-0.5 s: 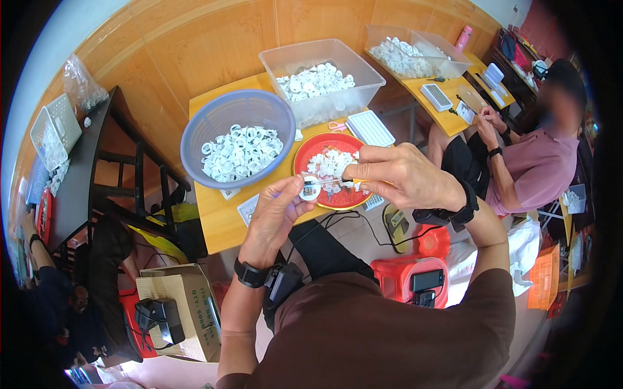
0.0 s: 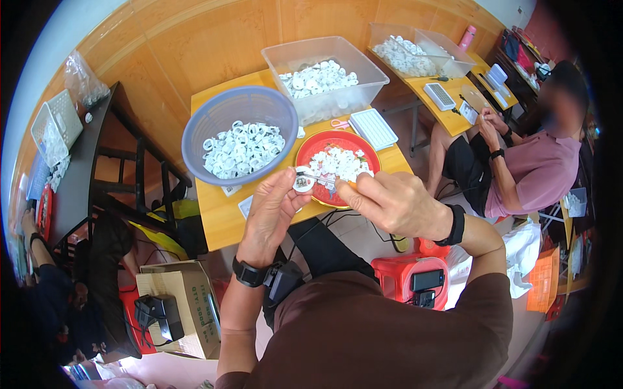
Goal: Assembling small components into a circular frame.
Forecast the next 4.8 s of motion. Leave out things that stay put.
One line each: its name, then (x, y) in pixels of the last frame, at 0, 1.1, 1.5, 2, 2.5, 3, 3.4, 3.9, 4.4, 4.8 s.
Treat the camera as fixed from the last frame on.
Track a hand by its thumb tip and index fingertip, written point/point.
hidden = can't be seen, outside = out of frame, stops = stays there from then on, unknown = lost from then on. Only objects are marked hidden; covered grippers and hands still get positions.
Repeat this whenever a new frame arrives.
white circular housing with metal contacts: (303, 182) (296, 185) (298, 187) (303, 189) (294, 193) (300, 199) (292, 210) (295, 206) (298, 205) (304, 207)
yellow-handled screwdriver: (343, 183) (345, 186) (342, 182) (346, 188) (365, 157) (362, 163) stops
left hand: (285, 169)/(299, 168) (279, 176)/(294, 176) (279, 178)/(293, 176) (287, 182)/(300, 178) (272, 189)/(289, 180) (286, 206)/(292, 191) (284, 214)/(287, 201) (287, 209)/(291, 199) (283, 206)/(289, 197) (292, 209)/(296, 199)
right hand: (363, 200)/(347, 187) (367, 197)/(348, 186) (364, 194)/(344, 182) (362, 203)/(344, 189) (370, 163)/(366, 153) (319, 201)/(312, 180) (303, 213)/(295, 200) (304, 211)/(297, 200) (303, 211)/(305, 196) (305, 217)/(305, 202)

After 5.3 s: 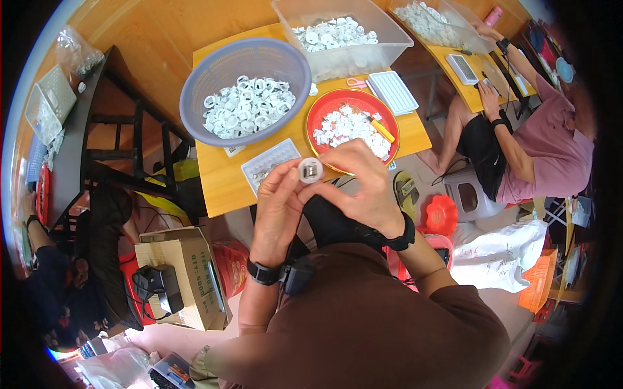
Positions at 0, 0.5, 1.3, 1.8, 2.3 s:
white circular housing with metal contacts: (311, 170) (227, 213) (258, 210) (280, 200) (287, 196)
small white plastic insert: hidden hidden hidden (344, 157) (325, 163)
left hand: (291, 172)/(299, 160) (218, 220)/(221, 203) (242, 211)/(252, 197) (263, 200)/(275, 188) (271, 195)/(284, 182)
right hand: (321, 181)/(321, 166) (363, 158)/(364, 155) (350, 159)/(349, 150) (349, 156)/(339, 153) (328, 167)/(323, 159)

